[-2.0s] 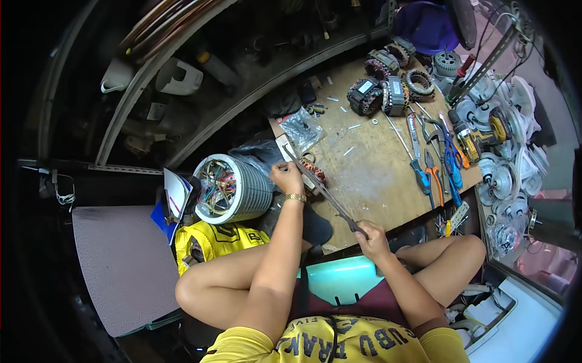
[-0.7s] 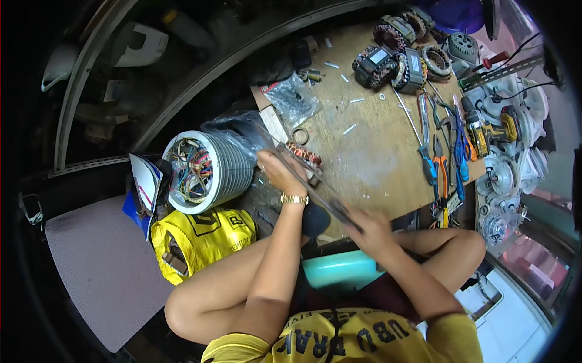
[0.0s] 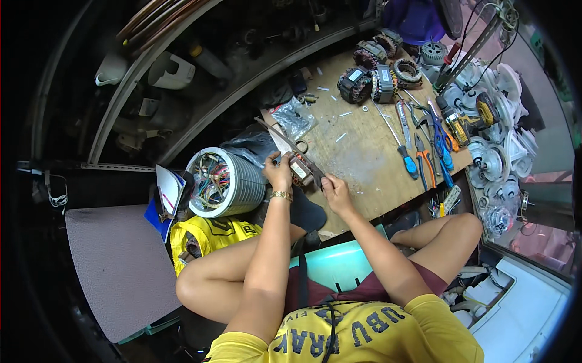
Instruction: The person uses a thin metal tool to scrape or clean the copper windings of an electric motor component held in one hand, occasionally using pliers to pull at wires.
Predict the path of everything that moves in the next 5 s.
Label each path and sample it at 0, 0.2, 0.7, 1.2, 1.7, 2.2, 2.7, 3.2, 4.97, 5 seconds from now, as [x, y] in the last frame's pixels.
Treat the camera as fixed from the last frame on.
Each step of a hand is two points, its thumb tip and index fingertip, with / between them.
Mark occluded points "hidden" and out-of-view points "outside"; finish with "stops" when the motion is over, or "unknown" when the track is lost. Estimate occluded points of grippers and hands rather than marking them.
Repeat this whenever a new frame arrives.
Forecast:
dark metal hacksaw: [296, 152] [282, 160] [317, 187] [308, 185] [303, 178] [303, 181] [309, 186] [311, 188] [291, 148] [289, 151]
motor stator with copper windings: [300, 168] [291, 169] [294, 166] [289, 166] [291, 166] [290, 166] [288, 167] [289, 167] [302, 158] [301, 161]
left hand: [288, 155]/[281, 153] [275, 155]/[272, 156] [272, 157]/[271, 164] [271, 160]/[271, 163] [269, 159]/[269, 163] [269, 161]/[268, 164] [267, 162]/[267, 165] [267, 162]/[267, 165] [280, 151]/[279, 154] [277, 153]/[277, 156]
right hand: [323, 181]/[323, 179] [311, 180]/[314, 175] [344, 223]/[346, 216] [331, 213]/[332, 204] [323, 205]/[325, 199] [325, 207]/[325, 198] [331, 212]/[331, 202] [333, 212]/[336, 206] [314, 176]/[317, 169] [313, 179]/[316, 172]

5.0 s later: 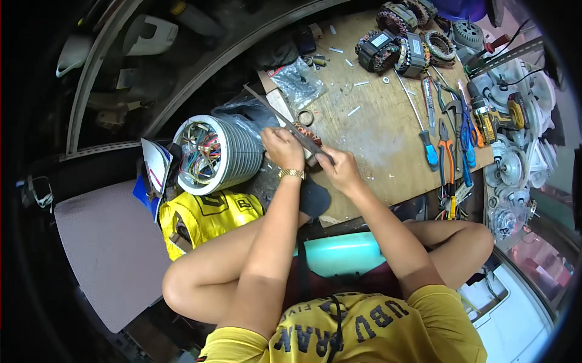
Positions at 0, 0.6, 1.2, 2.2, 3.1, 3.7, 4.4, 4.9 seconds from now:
dark metal hacksaw: [291, 127] [298, 120] [276, 145] [289, 132] [286, 130] [294, 112] [305, 122] [315, 156]
motor stator with copper windings: [305, 143] [293, 146] [292, 148] [293, 155] [293, 155] [292, 145] [283, 156] [294, 149]
left hand: [276, 128]/[276, 131] [269, 134]/[270, 137] [265, 137]/[266, 139] [96, 252]/[88, 239] unknown
right hand: [319, 164]/[322, 155] [329, 133]/[323, 145] [294, 173]/[296, 162] [316, 157]/[320, 149] [310, 156]/[312, 151] [331, 119]/[328, 136] [337, 160]/[332, 159] [348, 195]/[348, 195]

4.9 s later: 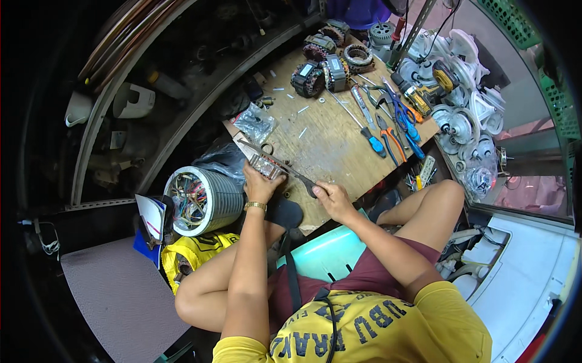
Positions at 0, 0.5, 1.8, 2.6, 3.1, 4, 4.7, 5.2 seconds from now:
dark metal hacksaw: [282, 165] [284, 164] [263, 157] [300, 174] [300, 175] [266, 155] [299, 172] [293, 171]
right hand: [313, 188]/[316, 191] [318, 186]/[320, 188] [296, 177]/[298, 173] [327, 191]/[327, 192] [330, 196]/[330, 195] [298, 171]/[298, 174] [331, 193]/[331, 193] [325, 190]/[325, 191]

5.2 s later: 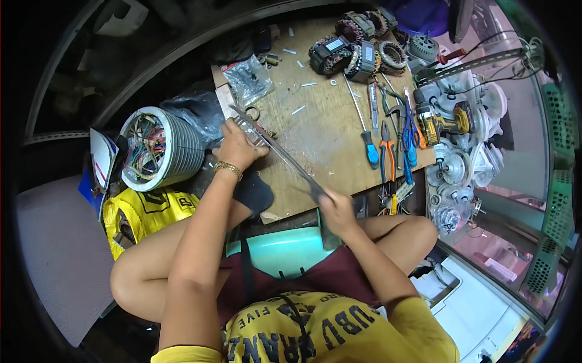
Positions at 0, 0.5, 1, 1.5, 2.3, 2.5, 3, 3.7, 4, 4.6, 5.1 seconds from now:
dark metal hacksaw: [284, 154] [267, 134] [253, 114] [257, 111] [296, 159] [278, 138] [291, 146] [261, 116] [267, 100] [241, 128] [249, 120]
motor stator with copper windings: [252, 133] [255, 132] [257, 128] [263, 128] [256, 133] [259, 132] [260, 131] [263, 129] [260, 130] [247, 141] [251, 136]
left hand: [267, 150]/[236, 123] [269, 153]/[237, 123] [273, 148]/[242, 119] [278, 147]/[245, 116] [269, 149]/[237, 119] [274, 151]/[242, 119] [271, 149]/[240, 119] [272, 150]/[242, 117] [270, 152]/[241, 118] [266, 158]/[231, 130] [265, 152]/[232, 122]
right hand: [313, 192]/[311, 191] [299, 170]/[297, 167] [285, 150]/[285, 146] [286, 142]/[286, 138] [328, 196]/[328, 197] [310, 170]/[307, 167] [321, 185]/[321, 185] [289, 140]/[289, 138] [306, 106]/[300, 126] [272, 160]/[273, 155] [277, 153]/[278, 148]

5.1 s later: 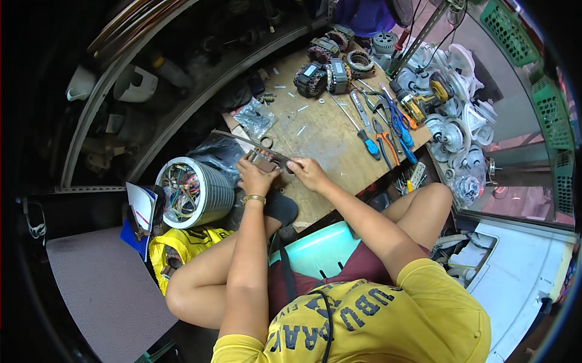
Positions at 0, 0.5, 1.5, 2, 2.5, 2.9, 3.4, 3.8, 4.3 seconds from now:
dark metal hacksaw: [259, 148] [294, 165] [260, 154] [254, 154] [255, 156] [257, 147] [266, 156] [287, 167] [289, 169]
right hand: [287, 166]/[288, 164] [324, 190]/[324, 189] [291, 176]/[291, 170] [281, 174]/[282, 166] [287, 181]/[287, 174] [285, 176]/[285, 169] [295, 181]/[298, 177] [316, 195]/[314, 185] [318, 196]/[315, 189]

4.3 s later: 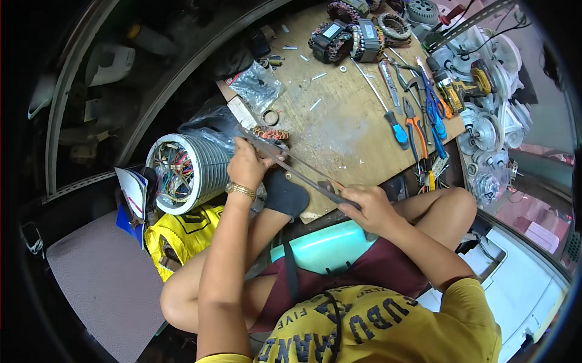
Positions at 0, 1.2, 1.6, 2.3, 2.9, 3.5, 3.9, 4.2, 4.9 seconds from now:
dark metal hacksaw: [300, 170] [248, 141] [269, 145] [279, 167] [279, 167] [279, 167] [279, 167] [279, 167] [280, 143]
motor stator with copper windings: [267, 143] [268, 144] [270, 142] [269, 162] [269, 162] [269, 162] [269, 162] [269, 162] [269, 147]
left hand: [277, 160]/[244, 147] [277, 162]/[246, 145] [276, 159]/[244, 146] [379, 269]/[378, 219] [359, 311]/[351, 282] [365, 311]/[347, 285] [374, 319]/[353, 294] [369, 315]/[350, 280] [281, 163]/[240, 144]
right hand: [334, 201]/[331, 189] [314, 183]/[315, 173] [304, 171]/[308, 160] [402, 196]/[403, 237] [388, 246]/[388, 293] [380, 264]/[379, 304] [384, 265]/[383, 305] [382, 253]/[385, 296] [319, 179]/[327, 154]

